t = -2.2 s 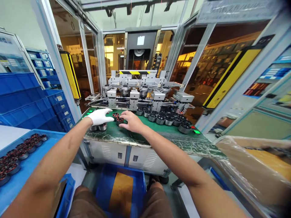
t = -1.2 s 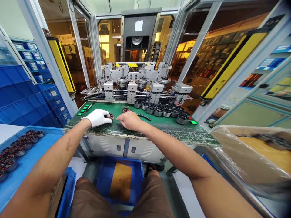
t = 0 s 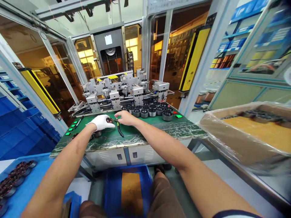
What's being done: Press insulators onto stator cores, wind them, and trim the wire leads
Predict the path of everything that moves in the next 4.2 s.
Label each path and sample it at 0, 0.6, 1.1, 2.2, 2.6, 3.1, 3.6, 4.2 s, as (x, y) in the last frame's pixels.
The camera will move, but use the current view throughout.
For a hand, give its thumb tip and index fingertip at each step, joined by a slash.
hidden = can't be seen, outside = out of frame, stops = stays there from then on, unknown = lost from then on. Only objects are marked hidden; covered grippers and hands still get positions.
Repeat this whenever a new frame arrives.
copper-wound stator: (110, 121) (104, 122) (100, 117) (97, 181) (100, 190) (84, 194) (82, 184) (80, 199)
green-and-black wire cutters: (119, 127) (119, 127) (119, 127) (119, 127) (119, 127) (113, 134) (117, 132) (119, 208)
left hand: (112, 126)/(110, 118) (109, 126)/(106, 121) (106, 122)/(103, 114) (102, 180)/(98, 165) (102, 187)/(102, 166) (97, 199)/(85, 176) (85, 186)/(87, 172) (91, 201)/(82, 183)
right hand: (116, 120)/(115, 117) (111, 122)/(112, 122) (109, 120)/(110, 120) (115, 187)/(116, 170) (107, 186)/(109, 187) (115, 145)/(116, 139) (117, 142)/(118, 128) outside/(118, 194)

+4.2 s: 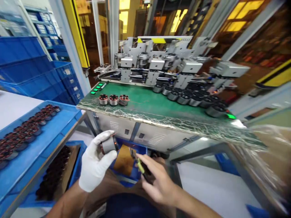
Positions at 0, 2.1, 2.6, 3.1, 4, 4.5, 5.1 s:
copper-wound stator: (109, 145) (46, 122) hidden hidden hidden hidden hidden
copper-wound stator: (104, 99) (104, 99) (104, 99) (95, 106) (130, 159) (125, 143) (109, 143)
green-and-black wire cutters: (140, 165) (159, 105) (159, 105) (159, 105) (159, 105) (159, 105) (156, 102)
left hand: (116, 150)/(110, 134) (51, 117)/(47, 119) (96, 101)/(89, 88) (105, 108)/(101, 96) (133, 170)/(133, 150) (133, 153)/(125, 132) (114, 149)/(106, 132)

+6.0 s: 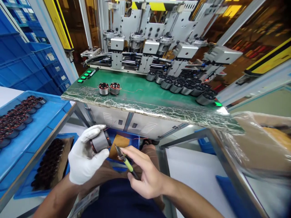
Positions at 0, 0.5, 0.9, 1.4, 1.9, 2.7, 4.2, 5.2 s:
copper-wound stator: (100, 142) (105, 149) (106, 152) (41, 112) (23, 118) hidden hidden hidden
copper-wound stator: (104, 88) (104, 88) (104, 88) (104, 88) (104, 88) (94, 91) (109, 139) (93, 136)
green-and-black wire cutters: (127, 162) (129, 159) (126, 157) (139, 110) (135, 97) (145, 92) (145, 92) (144, 136)
left hand: (107, 148)/(99, 132) (109, 156)/(105, 139) (109, 159)/(106, 142) (52, 115)/(44, 108) (41, 113)/(36, 115) (102, 99)/(101, 88) (116, 150)/(110, 128) (101, 143)/(91, 126)
right hand: (131, 174)/(120, 150) (135, 173)/(119, 150) (131, 169)/(116, 148) (146, 118)/(138, 104) (141, 101)/(142, 97) (144, 94)/(148, 88) (123, 139)/(123, 144) (148, 140)/(140, 123)

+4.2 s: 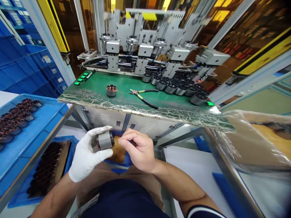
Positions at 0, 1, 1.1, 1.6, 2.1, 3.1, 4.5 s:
copper-wound stator: (105, 140) (91, 138) (94, 139) (97, 143) (102, 152) (27, 114) hidden
copper-wound stator: (111, 90) (111, 90) (111, 90) (111, 90) (111, 90) (111, 90) (116, 166)
green-and-black wire cutters: (141, 95) (140, 136) (130, 151) (123, 161) (123, 158) (134, 97) (137, 99)
left hand: (113, 151)/(107, 130) (98, 145)/(88, 128) (101, 146)/(91, 128) (104, 151)/(95, 133) (106, 159)/(101, 142) (40, 111)/(33, 114) (122, 180)/(123, 156)
right hand: (119, 141)/(119, 145) (145, 140)/(137, 124) (137, 159)/(127, 140) (129, 173)/(115, 151) (131, 173)/(114, 147) (138, 103)/(141, 96) (133, 167)/(126, 160)

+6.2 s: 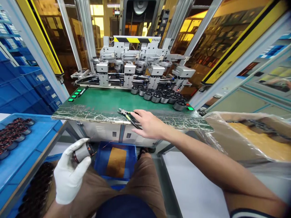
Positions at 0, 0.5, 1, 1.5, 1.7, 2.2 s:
copper-wound stator: (83, 152) (96, 157) (99, 166) (78, 160) (39, 134) (38, 128)
green-and-black wire cutters: (130, 117) (121, 176) (120, 170) (118, 163) (117, 129) (108, 111)
left hand: (90, 157)/(82, 143) (102, 163)/(94, 148) (104, 171)/(98, 154) (75, 160)/(71, 149) (45, 136)/(37, 129) (44, 130)/(40, 126)
right hand: (134, 129)/(131, 114) (126, 188)/(114, 163) (127, 184)/(112, 158) (127, 169)/(113, 154) (121, 134)/(112, 122) (112, 116)/(113, 110)

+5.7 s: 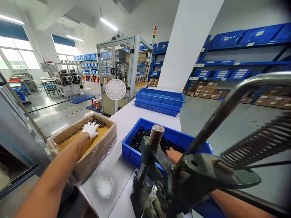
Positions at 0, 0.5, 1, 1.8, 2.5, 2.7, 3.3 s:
bare steel stator core: hidden hidden (64, 190) outside outside outside hidden

